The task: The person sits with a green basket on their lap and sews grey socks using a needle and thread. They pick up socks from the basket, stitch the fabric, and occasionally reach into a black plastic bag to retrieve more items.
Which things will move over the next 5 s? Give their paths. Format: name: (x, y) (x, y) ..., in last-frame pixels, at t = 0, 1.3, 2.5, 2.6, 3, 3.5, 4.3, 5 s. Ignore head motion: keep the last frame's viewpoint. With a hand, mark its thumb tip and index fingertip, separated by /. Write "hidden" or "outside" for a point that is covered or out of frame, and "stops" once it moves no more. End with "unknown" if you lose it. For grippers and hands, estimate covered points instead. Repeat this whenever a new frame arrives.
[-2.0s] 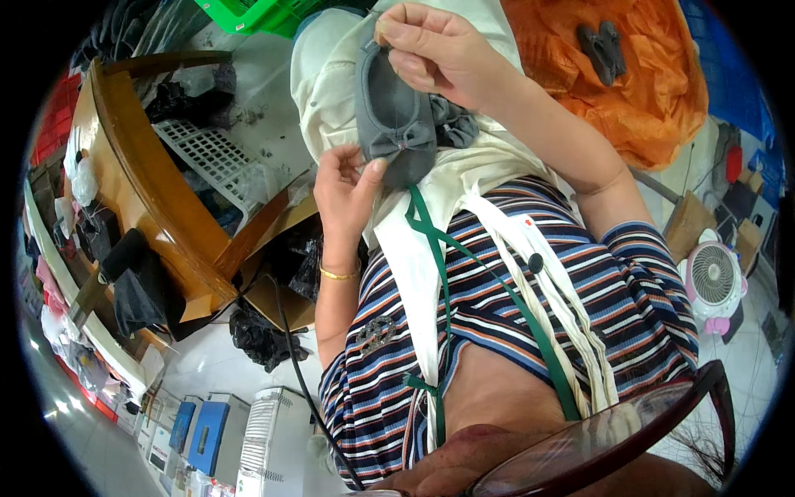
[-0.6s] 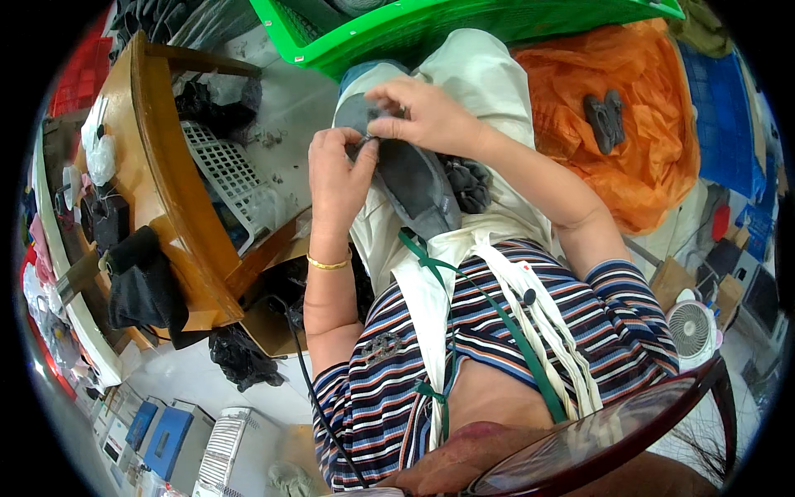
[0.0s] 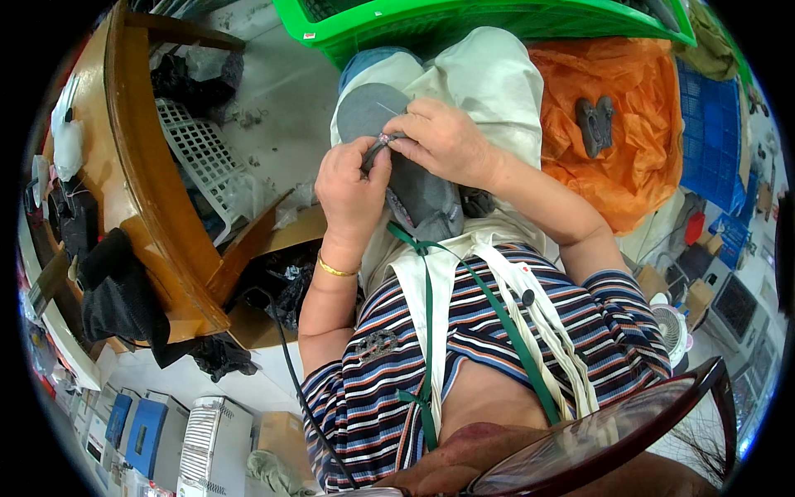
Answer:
grey fabric shoe with bow: (404, 168) (393, 160) (390, 153) (381, 158) (374, 166) (376, 176) (391, 157) (380, 148)
sewing needle with thread: (386, 108) hidden hidden hidden hidden hidden hidden (369, 128)
left hand: (383, 154)/(374, 146) (346, 123)/(346, 128) (352, 104)/(344, 99) (363, 102)/(353, 104) (356, 130)/(331, 130) (332, 125)/(320, 123) (345, 106)/(331, 105) (336, 113)/(335, 123)
right hand: (399, 145)/(393, 132) (415, 87)/(409, 83) (376, 111)/(369, 115) (365, 139)/(358, 143) (372, 204)/(354, 211) (371, 191)/(357, 199) (376, 174)/(366, 176) (385, 139)/(379, 140)

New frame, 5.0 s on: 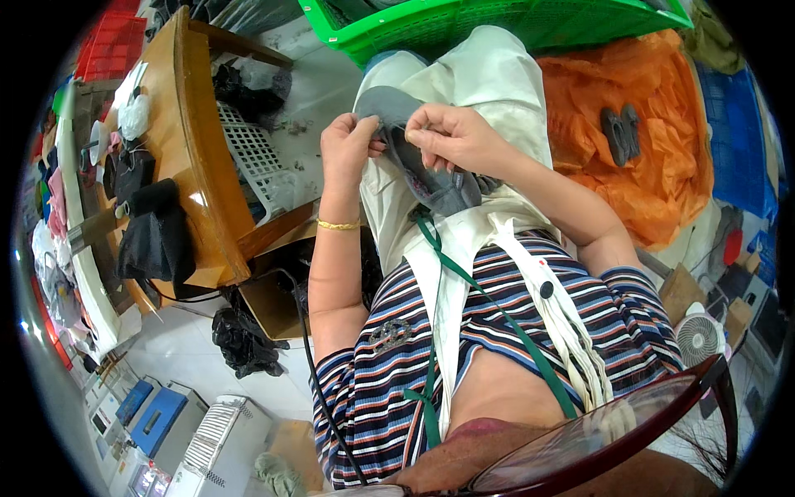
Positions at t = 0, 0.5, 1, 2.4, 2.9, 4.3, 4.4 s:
grey fabric shoe with bow: (414, 152) (423, 152) (424, 151) (422, 151) (423, 150) (432, 152) (432, 154)
sewing needle with thread: (400, 127) (399, 126) (401, 127) (398, 122) (396, 120) (427, 79) (454, 59)
left hand: (374, 117)/(373, 127) (382, 117)/(384, 122) (383, 120)/(385, 124) (384, 119)/(385, 127) (382, 117)/(383, 125) (393, 116)/(389, 126) (392, 118)/(388, 127)
right hand: (414, 136)/(410, 139) (411, 126)/(413, 126) (416, 130)/(416, 129) (415, 131)/(412, 123) (419, 124)/(413, 119) (421, 57)/(416, 73) (456, 39)/(444, 52)

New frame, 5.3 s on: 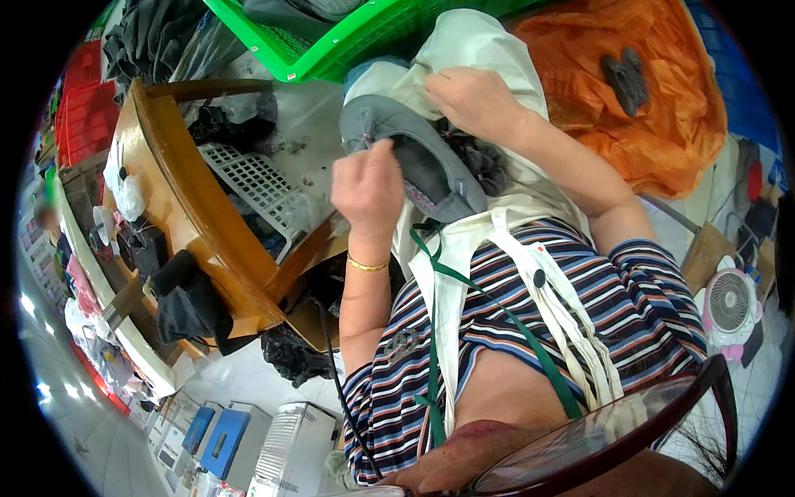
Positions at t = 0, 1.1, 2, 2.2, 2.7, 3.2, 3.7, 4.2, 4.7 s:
grey fabric shoe with bow: (416, 154) (415, 176) (437, 186) (433, 187) (437, 190) stops
sewing needle with thread: hidden (356, 110) hidden hidden hidden hidden (459, 130) (490, 192) hidden
left hand: (384, 151)/(375, 138) (370, 136)/(359, 122) (441, 138)/(435, 132) (452, 148)/(435, 152) (431, 148)/(427, 149) (422, 148)/(421, 151) (436, 141)/(421, 139) (437, 135)/(422, 143) (431, 147)/(429, 153)
right hand: (436, 97)/(436, 87) (349, 98)/(345, 106) (518, 144)/(504, 134) (488, 212)/(484, 211) (455, 141)/(454, 136) (458, 126)/(459, 125) (471, 123)/(471, 122) (501, 197)/(494, 186) (456, 142)/(458, 138)

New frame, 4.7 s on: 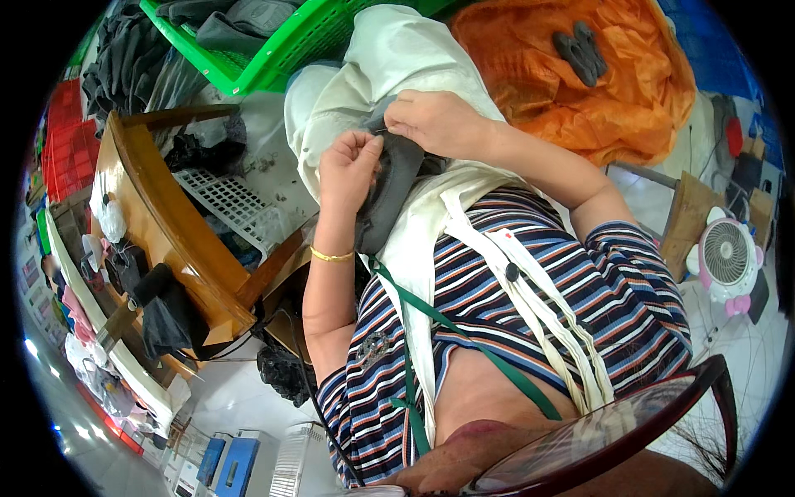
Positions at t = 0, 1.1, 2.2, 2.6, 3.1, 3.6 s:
grey fabric shoe with bow: (389, 176) (396, 179) (383, 167) (350, 155) (371, 159) (385, 172)
small scissors on green ribbon: hidden hidden hidden hidden (428, 199) (395, 123)
left hand: (376, 140)/(376, 146) (384, 143)/(380, 140) (372, 121)/(366, 120) (343, 106)/(343, 108) (351, 107)/(353, 110) (360, 122)/(363, 122)
right hand: (398, 129)/(399, 126) (393, 112)/(394, 108) (415, 101)/(417, 89) (376, 250)/(391, 221) (440, 187)/(440, 180) (396, 129)/(413, 120)

